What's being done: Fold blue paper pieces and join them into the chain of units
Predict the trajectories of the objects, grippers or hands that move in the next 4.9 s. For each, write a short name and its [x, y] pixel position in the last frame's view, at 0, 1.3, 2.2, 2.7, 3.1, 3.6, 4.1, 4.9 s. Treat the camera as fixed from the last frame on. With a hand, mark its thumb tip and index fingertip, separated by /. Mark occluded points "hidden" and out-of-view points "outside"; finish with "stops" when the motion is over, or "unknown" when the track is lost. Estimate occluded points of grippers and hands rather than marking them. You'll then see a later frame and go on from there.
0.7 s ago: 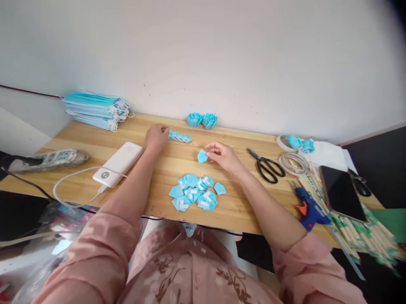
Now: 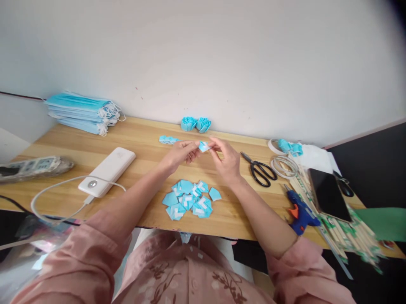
left hand: [202, 141]/[198, 154] [206, 155]/[198, 157] [203, 150]/[196, 154] stops
right hand: [211, 149]/[207, 138] [206, 150]/[206, 138] [207, 148]/[206, 138] [209, 148]/[209, 135] [207, 150]/[204, 151] stops

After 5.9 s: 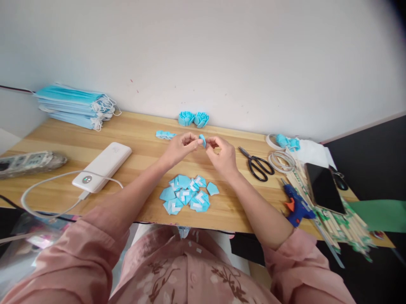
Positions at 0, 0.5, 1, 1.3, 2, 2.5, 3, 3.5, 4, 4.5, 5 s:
folded blue paper piece: [202, 141] [197, 141] [200, 144] [200, 141] [201, 139] [200, 138] [199, 140] [199, 140] [199, 139] [197, 135] [197, 135]
white tape backing strip: hidden hidden hidden hidden hidden hidden hidden hidden hidden [206, 140] [236, 136]
left hand: [204, 141]/[198, 146] [197, 141]/[195, 149] [201, 142]/[196, 151] [204, 147]/[198, 150] [199, 145]/[195, 147] [200, 145]/[195, 147] [199, 146]/[196, 148] [199, 147]/[196, 149] [200, 146]/[196, 149] [196, 142]/[191, 144] [195, 141]/[190, 144]
right hand: [206, 145]/[203, 144] [202, 149]/[199, 145] [203, 146]/[203, 134] [203, 146]/[204, 132] [209, 141]/[209, 132] [203, 145]/[201, 145] [203, 145]/[200, 146] [203, 145]/[201, 148] [204, 145]/[202, 148] [211, 142]/[209, 144] [240, 136]/[239, 141]

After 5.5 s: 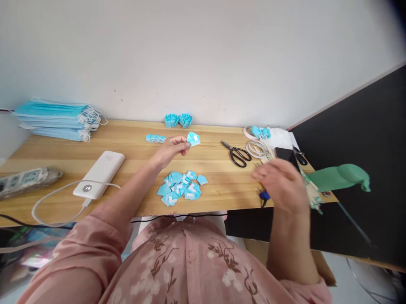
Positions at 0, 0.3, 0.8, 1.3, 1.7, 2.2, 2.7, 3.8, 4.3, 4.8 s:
folded blue paper piece: [193, 139] [196, 137] [193, 142] [190, 112] [193, 112] [190, 111] [194, 112] [194, 112] [194, 113] [195, 117]
left hand: [191, 145]/[186, 149] [194, 142]/[189, 146] [193, 136]/[190, 138] [186, 107]/[184, 113] [191, 106]/[189, 110] [186, 106]/[186, 110] [192, 110]/[192, 114] stops
right hand: [272, 170]/[261, 158] [205, 140]/[203, 126] [196, 142]/[193, 126] [207, 106]/[204, 97] [197, 109]/[193, 97] [204, 104]/[200, 108] [198, 112]/[194, 114] [197, 114]/[194, 117] [198, 113]/[194, 117] [199, 114]/[195, 101]

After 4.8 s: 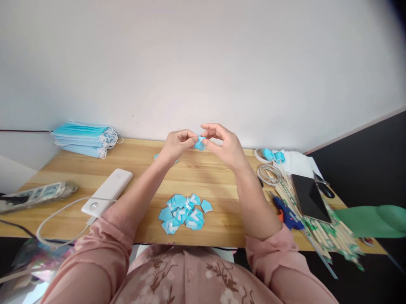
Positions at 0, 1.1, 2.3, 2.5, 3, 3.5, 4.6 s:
right hand: [204, 141]/[201, 128] [205, 137]/[202, 127] [203, 140]/[201, 140] [204, 139]/[200, 140] [204, 140]/[201, 140] [205, 139]/[202, 144] [202, 145]/[198, 134]

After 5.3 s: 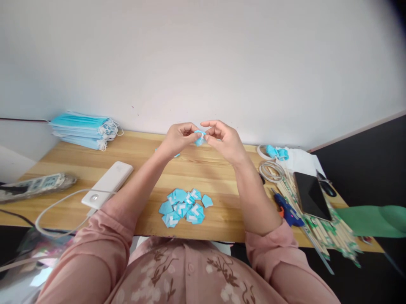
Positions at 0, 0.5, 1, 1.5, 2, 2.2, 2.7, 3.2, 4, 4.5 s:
folded blue paper piece: [200, 139] [199, 148] [193, 141] [194, 148] [194, 148] [194, 148] [194, 149] [193, 149] [206, 166] [191, 173]
white tape backing strip: hidden hidden hidden hidden hidden hidden hidden [198, 146] [242, 239] [242, 239]
left hand: [204, 135]/[198, 138] [200, 144]/[194, 146] [192, 137]/[188, 140] [193, 148]/[193, 150] [193, 150]/[193, 151] [193, 149]/[192, 151] [193, 149]/[192, 151] [192, 148]/[190, 150] [207, 162]/[203, 165] [193, 150]/[192, 154]
right hand: [204, 138]/[201, 127] [202, 148]/[200, 136] [203, 137]/[202, 133] [198, 148]/[195, 150] [197, 149]/[192, 150] [196, 150]/[192, 150] [197, 150]/[193, 151] [201, 148]/[198, 150] [244, 181]/[236, 174] [202, 157]/[200, 158]

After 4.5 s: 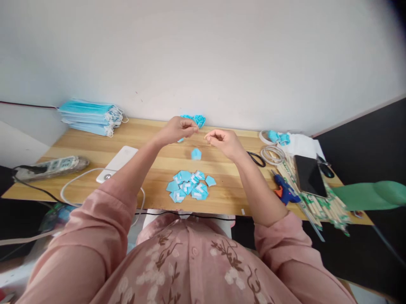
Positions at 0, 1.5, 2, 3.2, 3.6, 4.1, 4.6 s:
folded blue paper piece: [196, 155] [193, 160] [203, 136] [204, 133] [199, 137] [216, 127] [203, 152]
chain of blue paper units: [180, 140] [180, 140] [180, 140] [190, 146] [191, 149] [187, 148] [186, 153]
left hand: [198, 131]/[197, 136] [190, 155]/[190, 157] [173, 131]/[175, 131] [192, 139]/[189, 141] [196, 141]/[197, 140] [195, 141]/[192, 147] [192, 146]/[188, 153]
right hand: [207, 139]/[204, 141] [202, 160]/[198, 163] [206, 140]/[206, 142] [208, 136]/[205, 136] [202, 140]/[201, 142] [215, 132]/[213, 133] [207, 152]/[211, 154]

